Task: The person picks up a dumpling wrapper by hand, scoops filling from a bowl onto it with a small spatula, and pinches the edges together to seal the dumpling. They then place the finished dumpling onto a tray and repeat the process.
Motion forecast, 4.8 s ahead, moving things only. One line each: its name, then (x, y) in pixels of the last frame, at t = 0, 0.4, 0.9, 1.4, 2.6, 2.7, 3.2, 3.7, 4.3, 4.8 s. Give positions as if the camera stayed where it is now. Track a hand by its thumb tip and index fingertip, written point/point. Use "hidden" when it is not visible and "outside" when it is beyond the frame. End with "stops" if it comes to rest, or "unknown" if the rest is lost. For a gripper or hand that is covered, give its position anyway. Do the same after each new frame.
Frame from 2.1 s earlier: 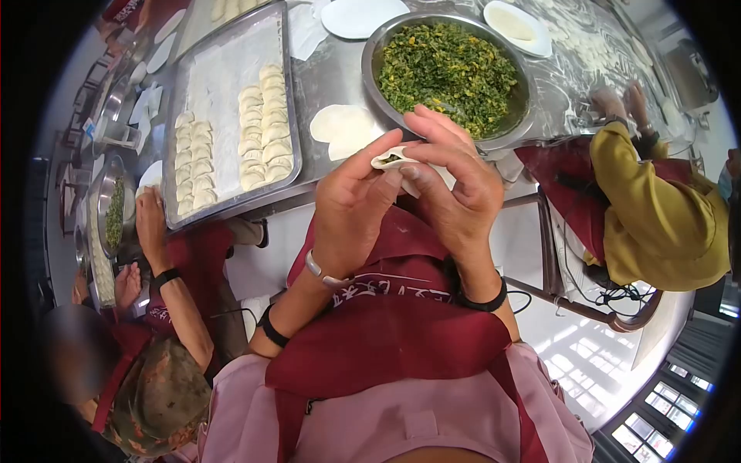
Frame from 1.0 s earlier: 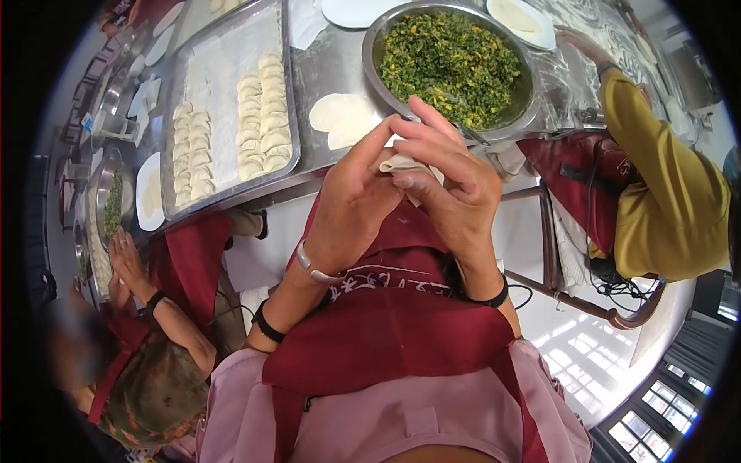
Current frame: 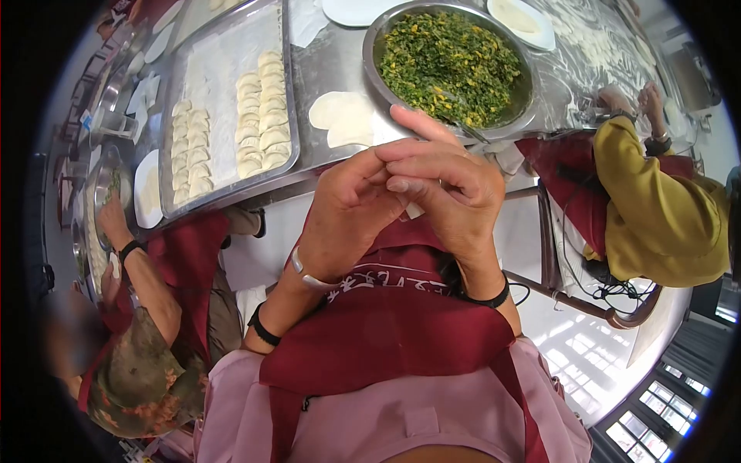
white crescent dumpling: (408, 194) (394, 173) (396, 160) (406, 156) (396, 200) (397, 202) (406, 162) (406, 178) (408, 196) (395, 175)
left hand: (408, 190)/(418, 151) (409, 188)/(412, 145) (362, 147)/(403, 127) (374, 150)/(404, 119) (367, 152)/(413, 157) (373, 150)/(420, 158) (405, 175)/(411, 137) (405, 182)/(418, 155) (404, 189)/(419, 172) (410, 189)/(408, 142)
right hand: (394, 186)/(391, 170) (395, 178)/(387, 151) (394, 167)/(388, 120) (404, 161)/(413, 119) (398, 200)/(391, 174) (400, 204)/(392, 182) (405, 159)/(403, 144) (402, 172)/(399, 157) (398, 181)/(398, 170) (399, 180)/(394, 152)

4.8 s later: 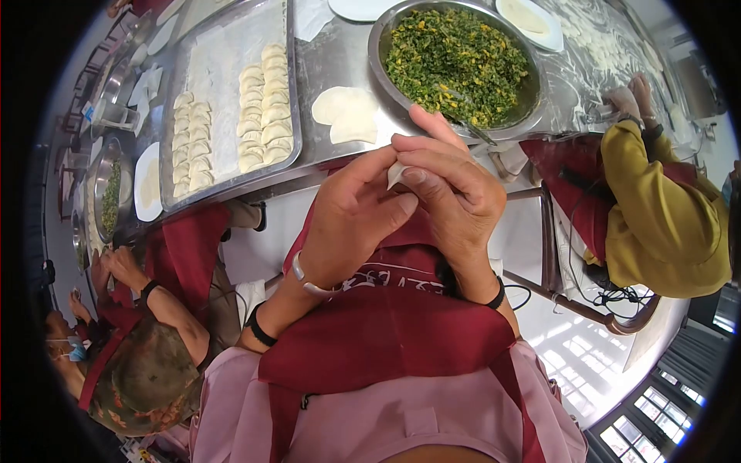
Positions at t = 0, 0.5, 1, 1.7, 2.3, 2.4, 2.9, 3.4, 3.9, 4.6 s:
white crescent dumpling: (398, 175) (399, 168) (393, 187) (385, 137) (236, 59) (233, 49) (270, 33) (275, 35) stops
left hand: (414, 190)/(413, 142) (371, 154)/(415, 145) (358, 152)/(405, 148) (379, 137)/(396, 124) (234, 68)/(238, 53) (235, 58)/(238, 43) (270, 40)/(276, 30) (274, 42)/(280, 33) (263, 38)/(271, 26) (345, 184)/(356, 176)
right hand: (403, 180)/(398, 151) (396, 181)/(395, 139) (377, 194)/(387, 148) (379, 147)/(381, 113) (455, 194)/(447, 175) (468, 199)/(461, 186) (473, 207)/(467, 206) (469, 204)/(463, 200) (467, 205)/(462, 195) (363, 138)/(375, 115)

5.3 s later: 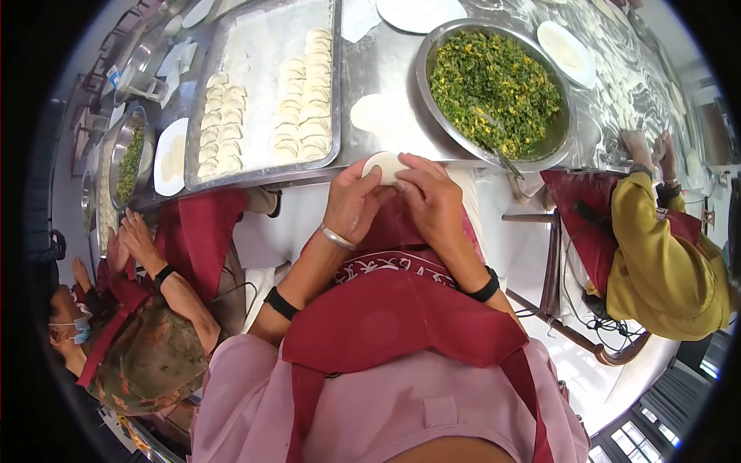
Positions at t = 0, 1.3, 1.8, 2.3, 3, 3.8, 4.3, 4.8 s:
white dumpling wrapper: (384, 168) (399, 193) (414, 210) (436, 204) (401, 199) (395, 181) (411, 133) (460, 111)
small metal spatula: (501, 156) (501, 156) (501, 156) (495, 144) (518, 122) (495, 107) (498, 101) (520, 112)
left hand: (378, 167)/(391, 156) (377, 159)/(416, 170) (416, 203)/(427, 195) (428, 209)/(450, 176) (376, 215)/(402, 188) (384, 173)/(396, 163) (400, 129)/(419, 113) (442, 87)/(465, 84)
right hand: (402, 183)/(403, 170) (452, 208)/(454, 194) (508, 178)/(512, 159) (503, 145)/(502, 134) (531, 118)/(530, 116) (520, 103)/(515, 103) (532, 106)/(524, 104) (559, 119)/(551, 113)

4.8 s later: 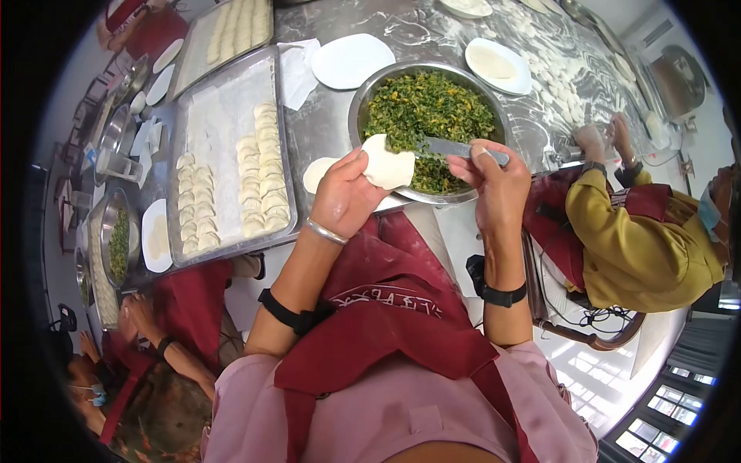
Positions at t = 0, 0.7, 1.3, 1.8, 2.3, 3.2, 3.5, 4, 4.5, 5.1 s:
white dumpling wrapper: (388, 164) (386, 164) (389, 175) (381, 175) (381, 165) (407, 204) (416, 203) (422, 204) (427, 209) (427, 214)
small metal spatula: (447, 147) (436, 168) (438, 167) (458, 170) hidden hidden hidden hidden hidden (430, 184)
left hand: (365, 149)/(388, 138) (353, 141)/(392, 139) (361, 153)/(394, 150) (352, 163)/(383, 156) (339, 155)/(371, 152) (381, 184)/(410, 179) (428, 222)/(430, 183) (425, 218)/(430, 184) (424, 218)/(436, 192) (438, 229)/(440, 200)
right hand: (478, 147)/(472, 142) (469, 167)/(461, 161) (471, 162)/(463, 159) (488, 172)/(485, 167) (415, 192)/(421, 194) (425, 228)/(422, 214) (427, 213)/(432, 202) (436, 220)/(437, 212) (432, 241)/(435, 220) (439, 220)/(441, 212)

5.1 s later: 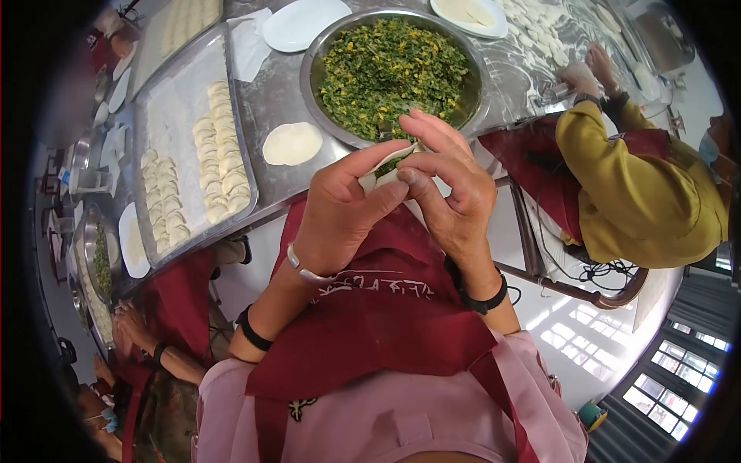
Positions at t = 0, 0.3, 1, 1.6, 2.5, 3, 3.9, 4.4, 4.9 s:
white dumpling wrapper: (389, 168) (387, 162) (379, 123) (380, 123) (387, 144) (379, 161) (372, 155) (375, 160) (369, 160)
left hand: (403, 184)/(404, 150) (388, 170)/(396, 140) (377, 126)/(383, 101) (372, 132)/(375, 103) (385, 148)/(390, 119) (387, 162)/(394, 135) (375, 168)/(378, 130) (382, 169)/(380, 127) (373, 165)/(377, 132)
right hand: (404, 174)/(405, 163) (402, 171)/(405, 152) (400, 131)/(415, 95) (403, 137)/(410, 110) (396, 152)/(403, 122) (399, 163)/(402, 140) (394, 161)/(395, 141) (393, 156)/(395, 146) (380, 170)/(379, 140)

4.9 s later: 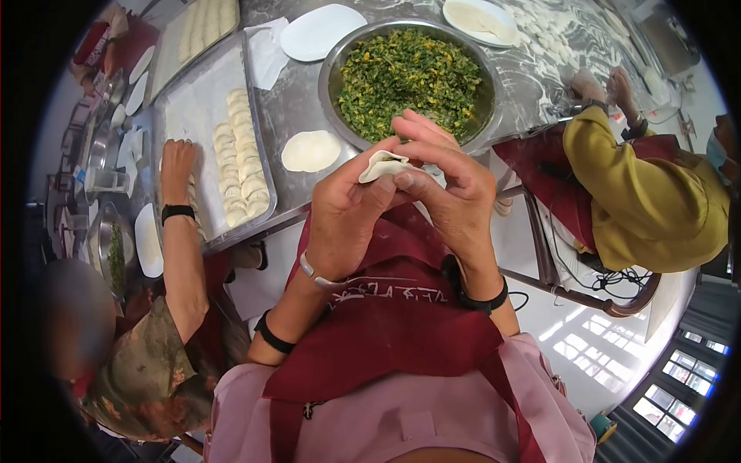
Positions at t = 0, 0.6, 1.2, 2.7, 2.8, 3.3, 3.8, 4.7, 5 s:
white dumpling wrapper: (387, 167) (391, 176) (385, 185) (399, 214) (393, 201) (389, 186) (376, 184) (376, 186) (374, 205)
left hand: (391, 172)/(395, 140) (396, 193)/(398, 141) (398, 192)/(403, 144) (395, 206)/(390, 155) (394, 206)/(389, 155) (389, 199)/(390, 155) (347, 177)/(377, 147) (340, 178)/(383, 149) (341, 181)/(385, 167)
right hand: (398, 176)/(397, 147) (395, 192)/(391, 159) (396, 186)/(392, 174) (384, 204)/(380, 188) (380, 201)/(375, 179) (375, 191)/(372, 145) (370, 190)/(369, 130) (383, 179)/(380, 164) (382, 198)/(375, 184)

